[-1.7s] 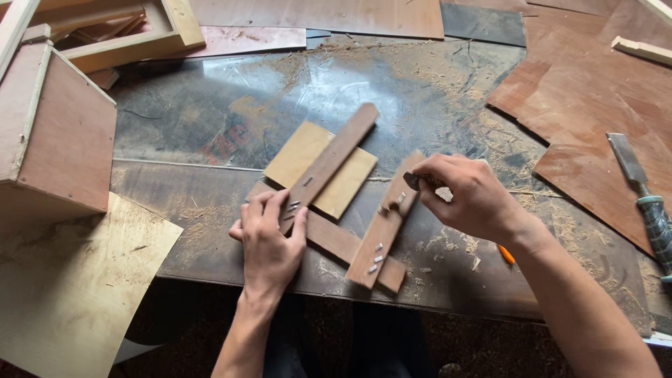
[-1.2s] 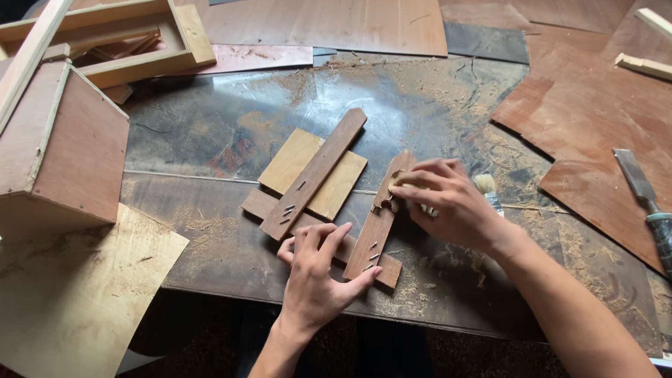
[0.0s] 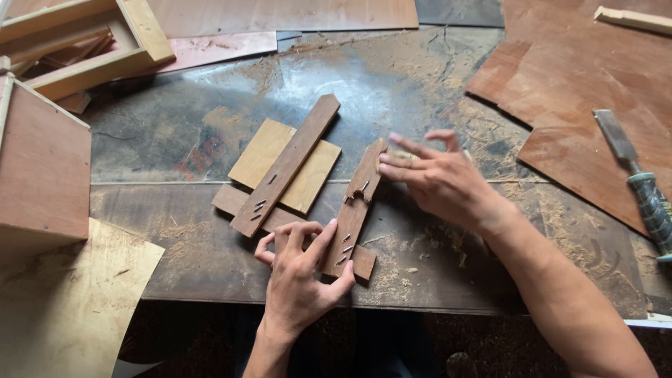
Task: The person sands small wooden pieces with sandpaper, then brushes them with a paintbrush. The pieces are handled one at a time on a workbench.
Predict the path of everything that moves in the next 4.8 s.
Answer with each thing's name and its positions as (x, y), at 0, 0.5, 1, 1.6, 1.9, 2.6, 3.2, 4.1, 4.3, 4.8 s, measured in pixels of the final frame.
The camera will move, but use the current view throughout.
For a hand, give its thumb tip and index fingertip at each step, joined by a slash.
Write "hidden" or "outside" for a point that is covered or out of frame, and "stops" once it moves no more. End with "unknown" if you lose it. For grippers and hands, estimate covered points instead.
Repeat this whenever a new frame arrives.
small folded sandpaper: (397, 158) (396, 167) (389, 170) (386, 150) (383, 153) (360, 192) (372, 168) (382, 149) (376, 160) (364, 192)
right hand: (398, 179)/(377, 176) (399, 179)/(377, 179) (397, 186)/(374, 189) (390, 167)/(367, 173) (400, 163)/(365, 172) (390, 188)/(357, 195) (386, 176)/(360, 181) (403, 158)/(372, 161) (396, 162)/(363, 167) (390, 187)/(361, 191)

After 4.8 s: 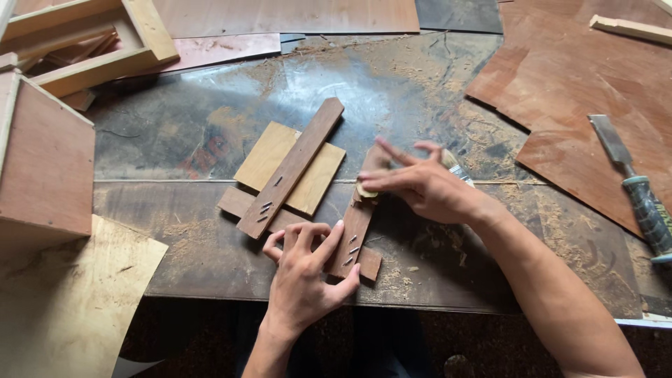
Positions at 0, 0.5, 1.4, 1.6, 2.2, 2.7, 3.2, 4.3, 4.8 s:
small folded sandpaper: (368, 188) (366, 180) (362, 191) (378, 155) (375, 162) (387, 152) (371, 172) (376, 169) (360, 207)
right hand: (393, 184)/(364, 187) (395, 169)/(362, 182) (388, 195)/(359, 196) (392, 167)/(369, 167) (387, 168)/(363, 175) (406, 161)/(375, 164) (397, 165)/(363, 170) (393, 163)/(363, 174) (384, 218)/(357, 216)

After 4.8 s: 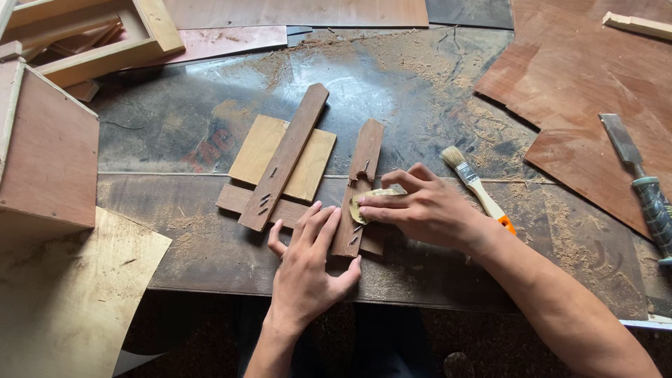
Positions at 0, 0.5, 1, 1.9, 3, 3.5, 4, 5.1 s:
small folded sandpaper: (366, 203) (356, 206) (349, 227) (365, 201) (353, 219) (347, 231) (362, 205) (365, 210)
left hand: (358, 262)/(338, 210) (360, 264)/(341, 210) (367, 267)/(321, 198) stops
right hand: (390, 214)/(363, 211) (390, 216)/(352, 209) (376, 226)/(343, 240) (372, 220)/(347, 219) (374, 220)/(342, 235) (374, 229)/(347, 241) (395, 214)/(352, 220) (404, 219)/(366, 224)

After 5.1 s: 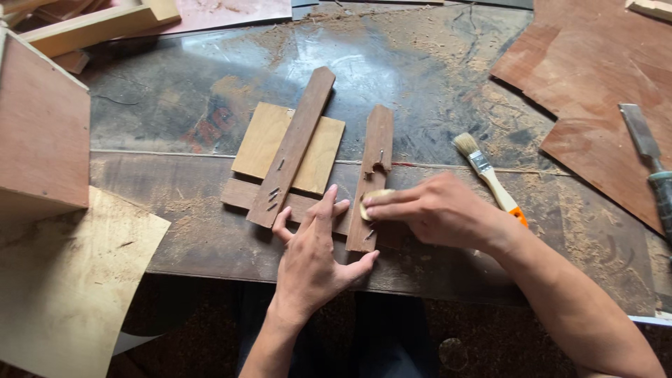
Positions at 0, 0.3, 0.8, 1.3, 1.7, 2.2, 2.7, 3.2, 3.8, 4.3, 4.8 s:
small folded sandpaper: (375, 200) (388, 180) (385, 183) (377, 193) (358, 219) (356, 222) (376, 186) (373, 191) (373, 189) (376, 193) (363, 215)
left hand: (375, 259)/(332, 185) (376, 257)/(326, 184) (368, 250)/(319, 184) (368, 252)/(319, 182) (366, 253)/(323, 182) (369, 256)/(321, 184) (367, 255)/(321, 185) (368, 258)/(320, 186) (370, 260)/(316, 183) (370, 261)/(313, 185) (368, 257)/(310, 181)
right hand: (414, 210)/(376, 213) (419, 193)/(379, 191) (409, 199)/(371, 196) (386, 222)/(359, 211) (385, 230)/(355, 233) (368, 231)/(347, 238) (387, 210)/(358, 207) (389, 220)/(357, 213) (385, 218)/(357, 215) (393, 208)/(357, 215) (376, 224)/(352, 230)

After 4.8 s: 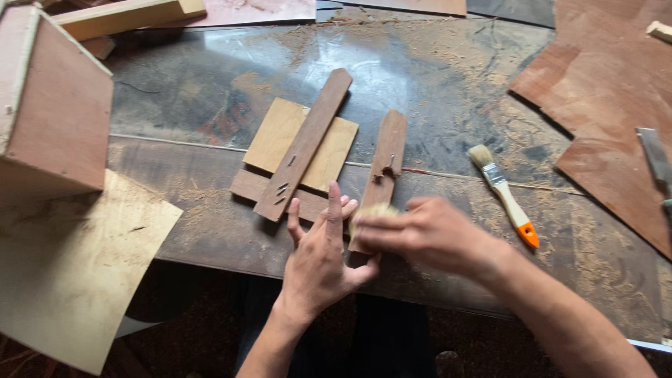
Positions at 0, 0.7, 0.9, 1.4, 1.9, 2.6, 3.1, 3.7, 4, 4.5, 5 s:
wooden picket frame with plywood panel: (323, 172) (321, 168) (326, 171) (326, 173) (322, 172) (322, 169) (295, 162) stops
small folded sandpaper: (373, 216) (388, 188) (383, 198) (373, 224) (368, 232) (390, 187) (385, 205) (388, 204) (386, 210) (391, 213) (394, 201)
left hand: (376, 259)/(325, 179) (376, 262)/(326, 183) (379, 262)/(327, 184) (377, 261)/(325, 181) (376, 264)/(327, 181) (381, 258)/(325, 183) (367, 236)/(314, 175) (364, 238)/(316, 176) (366, 237)/(320, 177) (362, 238)/(316, 174) (360, 240)/(318, 176)
right hand: (386, 227)/(361, 231) (395, 211)/(368, 207) (408, 213)/(368, 215) (391, 229)/(359, 243) (380, 239)/(358, 251) (401, 204)/(369, 203) (413, 218)/(375, 223) (416, 220)/(372, 218) (417, 225)/(375, 231) (428, 218)/(378, 231) (418, 219)/(374, 219)

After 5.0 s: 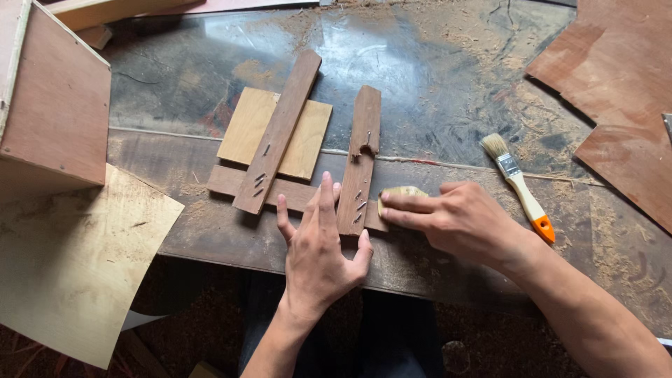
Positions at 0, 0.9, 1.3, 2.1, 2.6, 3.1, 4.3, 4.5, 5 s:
wooden picket frame with plywood panel: (301, 156) (304, 162) (301, 163) (305, 168) (305, 168) (304, 167) (314, 166) (328, 167) (367, 189)
small folded sandpaper: (399, 197) (387, 205) (377, 220) (380, 228) (383, 224) (381, 228) (398, 181) (409, 171) (428, 171)
left hand: (363, 237)/(319, 172) (358, 246)/(315, 173) (355, 245)/(310, 173) (355, 252)/(315, 178) (368, 255)/(320, 176) (362, 259)/(322, 177) (274, 210)/(237, 176) (304, 217)/(267, 188) (388, 269)/(347, 196)
right hand: (424, 217)/(377, 216) (420, 227)/(379, 225) (399, 235)/(374, 235) (391, 249)/(370, 247) (395, 243)/(376, 242) (389, 250)/(369, 249) (411, 191)/(399, 189) (421, 183)/(411, 178) (434, 184)/(431, 179)

